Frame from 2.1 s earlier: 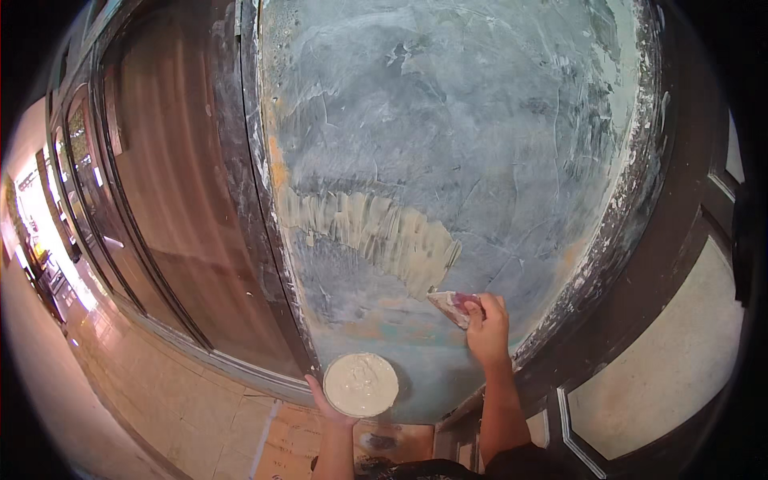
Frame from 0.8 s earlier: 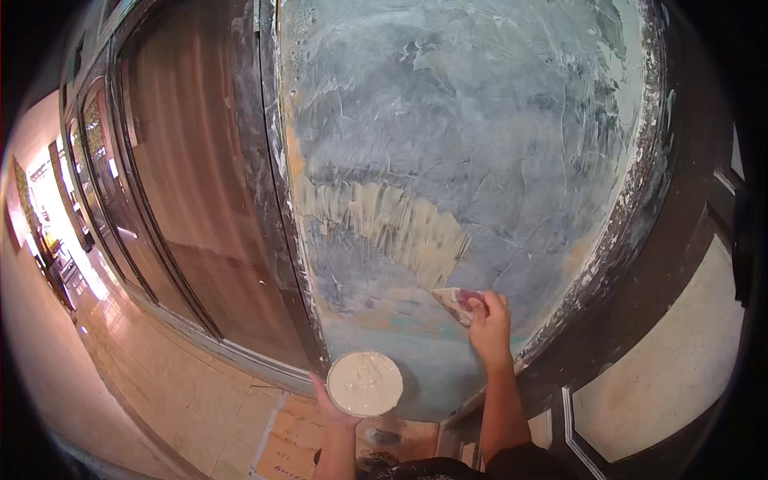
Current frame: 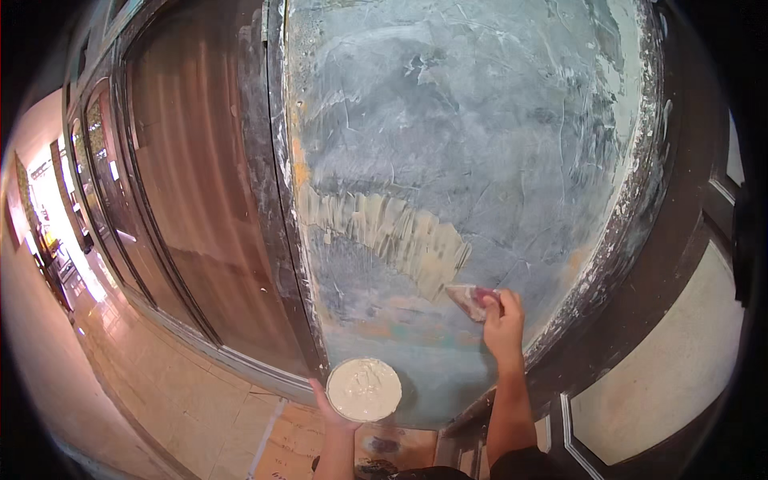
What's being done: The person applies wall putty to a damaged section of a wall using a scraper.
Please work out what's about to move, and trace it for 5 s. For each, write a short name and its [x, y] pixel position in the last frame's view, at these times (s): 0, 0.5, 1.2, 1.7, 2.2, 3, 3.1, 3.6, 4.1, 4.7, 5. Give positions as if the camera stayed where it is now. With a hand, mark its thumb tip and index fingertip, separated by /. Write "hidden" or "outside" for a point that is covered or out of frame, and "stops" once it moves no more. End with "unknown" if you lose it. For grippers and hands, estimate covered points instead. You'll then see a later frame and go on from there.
round tub of putty: [364, 390] [364, 372] [367, 360] [371, 359] [382, 357] [392, 353] [393, 355] [395, 359] [397, 363] [391, 367] [387, 369]
red putty scraper: [473, 300] [427, 323] [428, 325] [433, 319] [441, 311] [445, 308] [447, 309] [451, 312] [441, 323] [479, 291] [481, 290]
left hand: [307, 381]/[350, 363] [301, 363]/[351, 343] [299, 348]/[358, 328] [301, 345]/[361, 325] [310, 337]/[373, 320] [322, 331]/[385, 317] [323, 332]/[387, 319] unknown
right hand: [486, 299]/[488, 301] [448, 336]/[440, 330] [433, 354]/[427, 346] [434, 350]/[432, 340] [450, 340]/[443, 333] [452, 338]/[447, 331] [455, 339]/[448, 331] [460, 345]/[453, 339] [455, 357]/[445, 351] [498, 301]/[495, 293] [496, 290]/[498, 285]

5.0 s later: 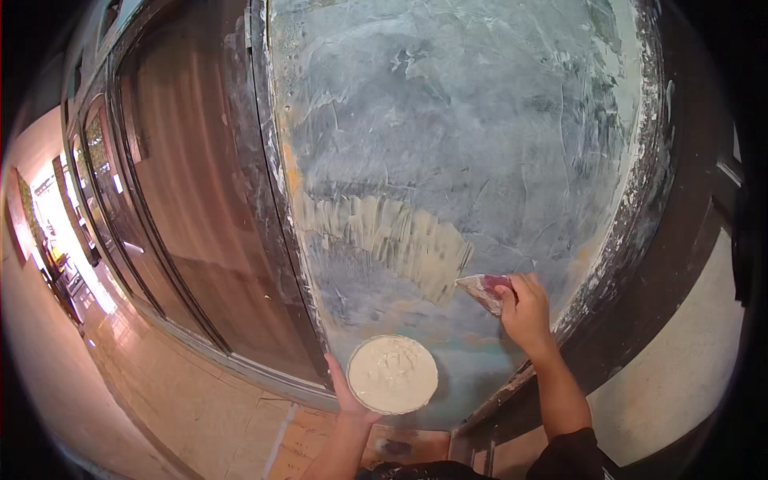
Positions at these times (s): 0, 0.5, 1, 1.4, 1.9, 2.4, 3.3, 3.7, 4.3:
red putty scraper: [486, 290] [493, 282] [491, 280] [489, 278] [483, 288] [474, 295] [478, 299] [460, 349] [453, 324]
right hand: [501, 290]/[503, 285] [506, 281]/[510, 277] [506, 280]/[508, 275] [504, 280]/[506, 275] [496, 286]/[499, 280] [490, 289]/[492, 285] [497, 290]/[500, 288] [457, 328]/[458, 323] [480, 328]/[463, 318]

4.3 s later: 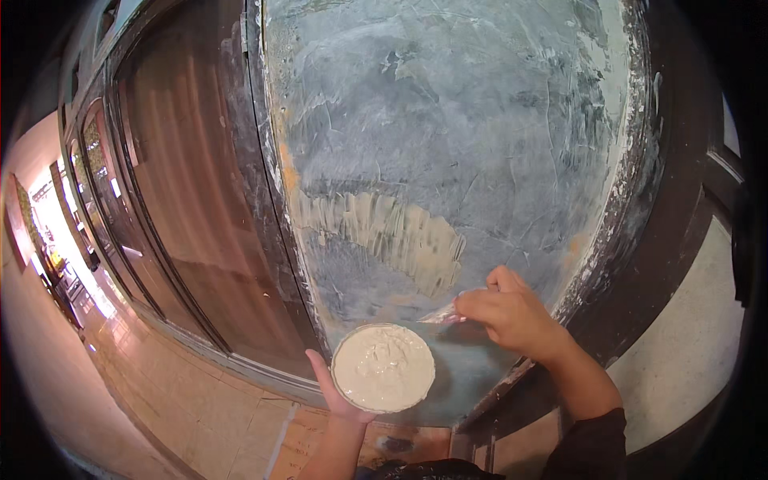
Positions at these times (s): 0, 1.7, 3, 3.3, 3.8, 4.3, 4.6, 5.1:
round tub of putty: [383, 367] hidden [394, 370] [394, 371] [391, 376] [389, 381] stops
red putty scraper: [449, 314] [447, 316] [491, 260] [490, 260] [484, 256] [498, 248] [485, 266] [488, 267]
right hand: [475, 319]/[458, 309] [459, 354]/[443, 346] [507, 250]/[510, 238] [506, 252]/[509, 240] [500, 249]/[504, 235] [509, 243]/[514, 230] [501, 259]/[504, 245] [504, 258]/[506, 245]

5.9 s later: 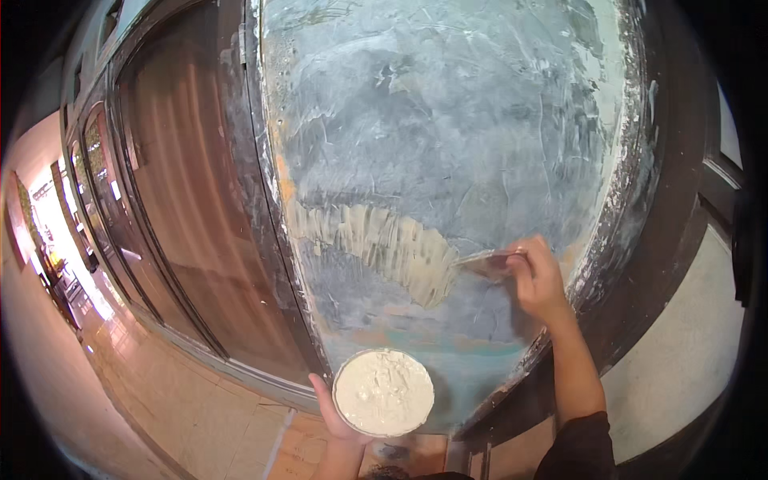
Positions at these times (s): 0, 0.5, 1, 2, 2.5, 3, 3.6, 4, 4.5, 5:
round tub of putty: [383, 391] [368, 374] [376, 383] [361, 371] [365, 379] [351, 387] [339, 386] [339, 386] [330, 385] [331, 384]
red putty scraper: [491, 257] [445, 333] [433, 335] [405, 310] [403, 314] [480, 294] [474, 309] [473, 306] [472, 308] [466, 317]
left hand: [307, 377]/[369, 354] [297, 363]/[362, 339] [301, 367]/[369, 346] [282, 350]/[355, 331] [286, 355]/[358, 338] [282, 370]/[342, 350] [271, 374]/[326, 353] [271, 373]/[326, 352] [263, 369]/[319, 349] [263, 371]/[317, 351]
right hand: [511, 261]/[509, 249] [472, 360]/[449, 358] [459, 365]/[437, 359] [429, 342]/[407, 335] [430, 341]/[411, 333] [501, 293]/[498, 284] [487, 303]/[488, 297] [485, 302]/[485, 296] [486, 301]/[488, 295] [481, 308]/[482, 303]

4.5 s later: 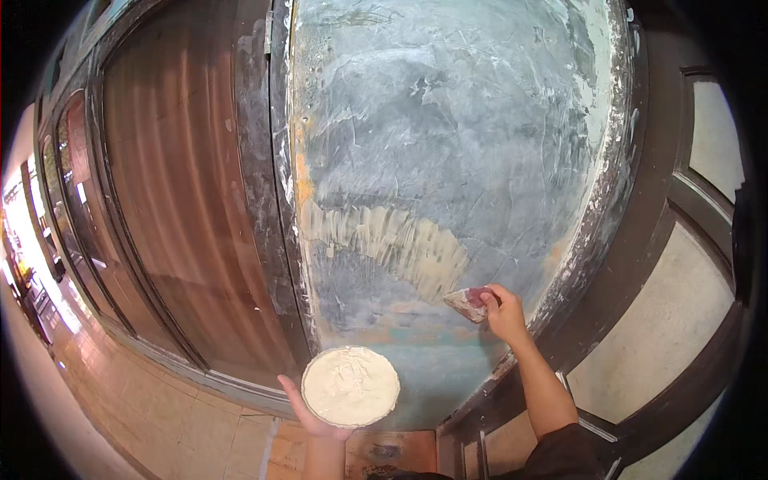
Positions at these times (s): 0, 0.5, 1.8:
red putty scraper: [469, 302] [465, 311] [459, 315]
right hand: [482, 295]/[483, 290] [478, 302]/[478, 297] [470, 309]/[473, 302]

